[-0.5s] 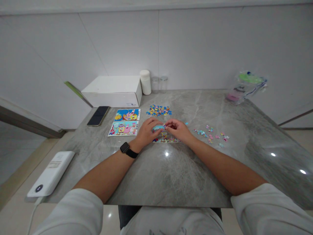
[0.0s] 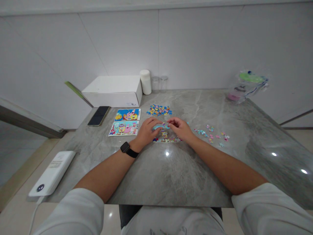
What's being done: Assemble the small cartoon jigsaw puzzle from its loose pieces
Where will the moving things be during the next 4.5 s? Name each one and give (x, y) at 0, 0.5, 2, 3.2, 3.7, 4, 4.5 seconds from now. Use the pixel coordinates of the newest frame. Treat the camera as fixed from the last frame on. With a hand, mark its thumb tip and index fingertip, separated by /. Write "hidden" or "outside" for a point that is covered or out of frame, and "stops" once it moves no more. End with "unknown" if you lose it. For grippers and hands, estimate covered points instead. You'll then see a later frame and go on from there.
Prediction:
small pale blue puzzle piece: (164, 124) (165, 125) (169, 125) (165, 130) stops
left hand: (162, 127)/(163, 124) (164, 131)/(166, 127) (161, 130)/(163, 129) (164, 136)/(164, 136) stops
right hand: (167, 125)/(167, 123) (166, 127)/(165, 123) (168, 126)/(167, 123) (166, 130)/(167, 130) (167, 130)/(167, 128) (167, 131)/(165, 129) (167, 132)/(164, 131)

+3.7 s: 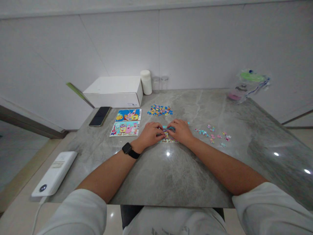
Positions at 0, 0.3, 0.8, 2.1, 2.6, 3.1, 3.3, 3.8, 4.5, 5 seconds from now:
right hand: (168, 130)/(168, 128) (167, 131)/(166, 129) (168, 132)/(165, 131) (171, 130)/(167, 132) (171, 131)/(166, 132) (213, 113)/(206, 111) (223, 121)/(216, 119) (222, 124)/(215, 123) (236, 121)/(231, 119) (227, 130)/(224, 130)

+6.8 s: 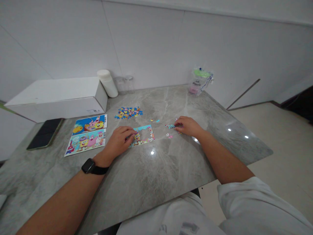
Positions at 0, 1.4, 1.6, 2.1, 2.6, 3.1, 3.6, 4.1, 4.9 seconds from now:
small turquoise puzzle piece: (173, 127) (145, 121) (133, 124) (134, 125) (132, 128) (132, 127) (133, 127) (135, 131) (135, 132)
left hand: (134, 135)/(137, 134) (122, 127)/(125, 125) (125, 127)/(127, 128) (130, 131)/(131, 133) (131, 131)/(131, 133) (133, 135)/(133, 127) (131, 136)/(133, 129) (131, 137)/(132, 134) (133, 136)/(132, 133)
right hand: (175, 129)/(175, 127) (146, 121)/(147, 120) (133, 124)/(134, 124) (135, 124)/(132, 124) (133, 128)/(132, 125) (134, 129)/(133, 125) (135, 128)/(133, 125) (140, 131)/(137, 133) (140, 131)/(137, 134)

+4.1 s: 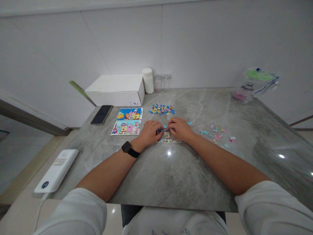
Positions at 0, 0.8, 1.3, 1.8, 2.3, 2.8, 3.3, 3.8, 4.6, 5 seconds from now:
left hand: (162, 133)/(163, 131) (163, 132)/(163, 129) (163, 132)/(163, 130) (161, 130)/(163, 129) (157, 127)/(162, 127) stops
right hand: (170, 129)/(167, 131) (170, 129)/(167, 131) (170, 129)/(166, 131) (170, 129)/(166, 132) (171, 127)/(166, 129) (202, 102)/(198, 100) (229, 95)/(224, 95) (203, 125)/(199, 124) (195, 126)/(190, 123) (184, 121)/(182, 120)

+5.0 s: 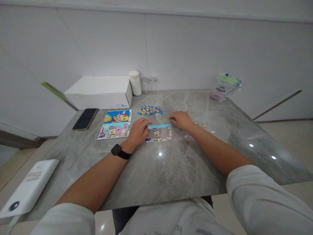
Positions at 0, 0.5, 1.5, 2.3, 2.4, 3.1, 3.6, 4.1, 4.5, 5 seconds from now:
small yellow puzzle piece: (171, 120) (170, 120) (155, 134) (154, 135) (155, 135) (155, 134) stops
left hand: (146, 126)/(153, 125) (147, 126)/(152, 124) (156, 141)/(154, 129) (157, 141)/(154, 128) (157, 140)/(154, 128) (154, 134)/(152, 127) (152, 132)/(152, 127) (148, 125)/(149, 124) (149, 125)/(150, 123) (146, 120)/(145, 117)
right hand: (172, 120)/(170, 119) (171, 121)/(169, 121) (157, 134)/(155, 135) (156, 135)/(155, 135) (156, 134)/(155, 134) (156, 135)/(157, 134) (156, 134)/(156, 133) (174, 103)/(173, 104) (191, 117)/(189, 115) (196, 123)/(193, 121)

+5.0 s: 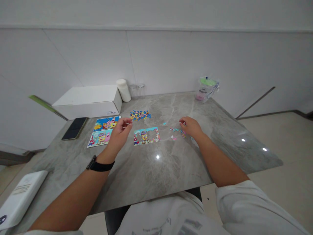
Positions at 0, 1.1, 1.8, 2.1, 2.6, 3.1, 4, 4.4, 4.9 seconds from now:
small multicolored puzzle piece: hidden (182, 132) (178, 131) (175, 126) (175, 124) (171, 126) (148, 132) stops
left hand: (132, 125)/(131, 122) (130, 132)/(131, 130) (129, 133)/(132, 131) (131, 133)/(133, 132) (132, 133)/(134, 132) (136, 136)/(139, 135) (143, 145)/(147, 140) stops
right hand: (181, 124)/(179, 123) (185, 138)/(183, 136) (180, 133)/(178, 134) (174, 129)/(175, 128) (174, 125)/(176, 124) (170, 127)/(171, 125) (150, 134)/(148, 134) stops

